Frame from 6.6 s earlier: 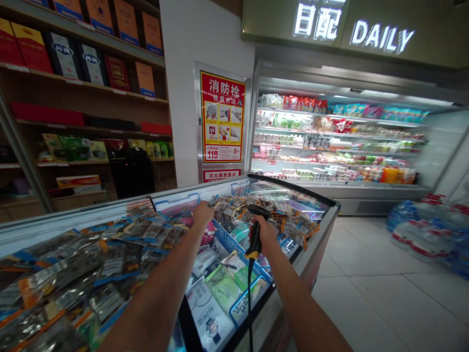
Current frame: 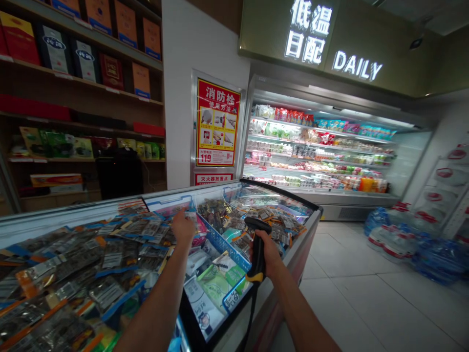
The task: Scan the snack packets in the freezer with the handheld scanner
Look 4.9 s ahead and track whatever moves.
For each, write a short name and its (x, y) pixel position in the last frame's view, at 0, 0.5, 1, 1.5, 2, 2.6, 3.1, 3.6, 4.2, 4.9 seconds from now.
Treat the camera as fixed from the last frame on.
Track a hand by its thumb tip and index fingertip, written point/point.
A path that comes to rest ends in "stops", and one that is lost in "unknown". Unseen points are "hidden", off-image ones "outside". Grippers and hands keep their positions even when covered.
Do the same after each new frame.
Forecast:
black and yellow handheld barcode scanner: (258, 248) (268, 251) (262, 257) (257, 255) (253, 243) (259, 244) (260, 247) (264, 244) (255, 249) (250, 248)
clear snack packet with orange edge: hidden (236, 230) (233, 226) (230, 223) (194, 220) (203, 229) hidden hidden hidden hidden
clear snack packet with white label: hidden hidden hidden hidden hidden hidden hidden hidden (220, 229) (224, 218)
left hand: (186, 218)/(187, 208) (240, 235)/(230, 226) unknown
right hand: (256, 230)/(252, 237) (267, 235)/(264, 242) (259, 237)/(254, 244) (254, 235)/(249, 242) (252, 226)/(249, 234) (258, 227)/(255, 233) (258, 229)/(255, 236) (262, 228)/(259, 234) (253, 231)/(250, 238) (248, 228)/(244, 235)

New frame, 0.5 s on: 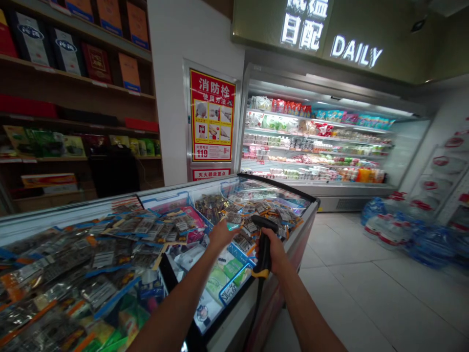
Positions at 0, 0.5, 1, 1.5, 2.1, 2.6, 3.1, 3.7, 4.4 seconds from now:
black and yellow handheld barcode scanner: (264, 244) (257, 251) (251, 249) (248, 238) (255, 238) (255, 240) (259, 238) (251, 243) (245, 242)
clear snack packet with orange edge: (233, 224) (230, 221) (226, 217) (189, 216) (199, 225) hidden hidden hidden hidden
clear snack packet with white label: hidden hidden hidden hidden hidden hidden hidden (216, 224) (219, 213)
right hand: (262, 228)/(259, 236) (254, 231)/(250, 238) (248, 229)/(244, 237) (247, 221)/(245, 228) (253, 221)/(250, 227) (253, 223)/(251, 230) (257, 222)/(254, 228) (249, 226)/(246, 232) (243, 222)/(238, 230)

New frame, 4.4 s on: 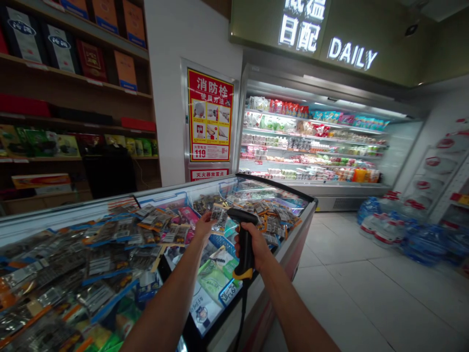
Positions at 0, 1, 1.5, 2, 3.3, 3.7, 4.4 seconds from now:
black and yellow handheld barcode scanner: (245, 242) (271, 240) (278, 239) (277, 242) (258, 239) (255, 241) (275, 239)
clear packet of dark snacks: hidden hidden hidden hidden (222, 213) (192, 216) hidden
left hand: (219, 219)/(217, 213) (205, 223)/(207, 220) (219, 219)/(212, 214) (248, 225)/(246, 223) (218, 224)/(220, 219) (187, 219)/(187, 214) (202, 226)/(199, 229)
right hand: (242, 223)/(238, 230) (269, 224)/(266, 231) (276, 224)/(273, 230) (275, 224)/(272, 232) (255, 221)/(251, 228) (253, 224)/(250, 230) (273, 224)/(272, 230)

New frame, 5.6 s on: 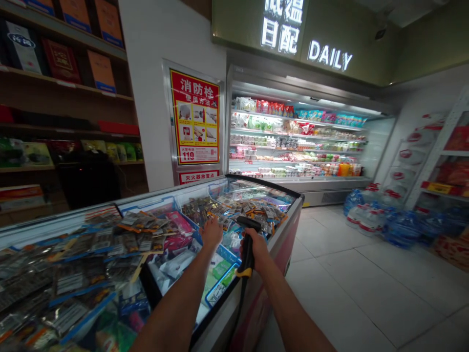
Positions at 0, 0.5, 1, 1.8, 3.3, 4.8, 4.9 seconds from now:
black and yellow handheld barcode scanner: (247, 244) (241, 241) (231, 246) (232, 244) (251, 240) (238, 247) (238, 247)
clear snack packet with blue edge: (215, 218) (207, 218) (206, 218) hidden hidden hidden hidden
left hand: (220, 225)/(218, 218) (207, 226)/(207, 220) (203, 225)/(203, 219) unknown
right hand: (246, 228)/(243, 235) (239, 223)/(234, 230) (228, 227)/(224, 234) (230, 224)/(225, 230) (249, 223)/(245, 229) (235, 228)/(231, 235) (236, 227)/(231, 234)

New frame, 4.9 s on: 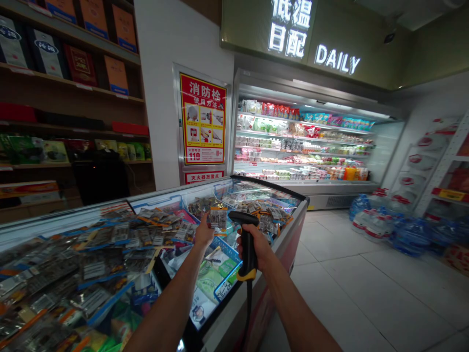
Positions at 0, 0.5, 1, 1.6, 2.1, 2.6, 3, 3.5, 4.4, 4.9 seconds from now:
black and yellow handheld barcode scanner: (247, 244) (254, 243) (263, 242) (281, 242) (275, 245) (264, 246) (263, 240) (262, 236) (259, 237) (257, 237)
clear snack packet with orange edge: (218, 219) (188, 215) hidden hidden hidden hidden hidden hidden hidden hidden
left hand: (212, 228)/(210, 213) (187, 222)/(190, 218) (202, 227)/(204, 227) (242, 219)/(238, 216) (235, 222)/(230, 208) (222, 223)/(218, 210) (218, 223)/(215, 209) (214, 223)/(214, 209) (213, 225)/(219, 216) (217, 221)/(219, 214)
right hand: (245, 226)/(240, 232) (252, 225)/(248, 233) (261, 224)/(258, 231) (278, 225)/(274, 231) (272, 226)/(267, 232) (261, 227)/(257, 232) (261, 220)/(257, 228) (260, 218)/(255, 224) (257, 218)/(251, 225) (254, 216)/(248, 224)

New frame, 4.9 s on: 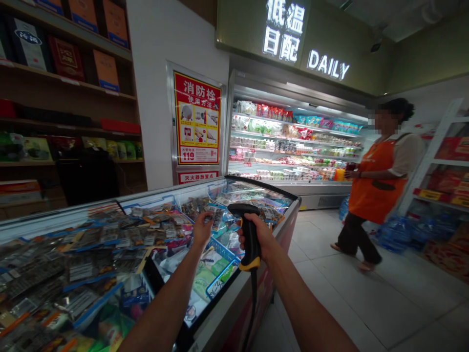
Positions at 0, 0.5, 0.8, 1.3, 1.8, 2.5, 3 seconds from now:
black and yellow handheld barcode scanner: (248, 236) (245, 238) (248, 240) (247, 240) (282, 243) (274, 254) (249, 253)
left hand: (210, 220)/(212, 214) (209, 222)/(210, 217) (209, 223)/(210, 209) (208, 222)/(207, 206) (186, 219)/(183, 213) (219, 218)/(220, 218) unknown
right hand: (245, 215)/(240, 222) (242, 218)/(237, 226) (246, 218)/(239, 225) (245, 219)/(240, 226) (279, 225)/(274, 231) (269, 230)/(263, 238) (243, 231)/(239, 238)

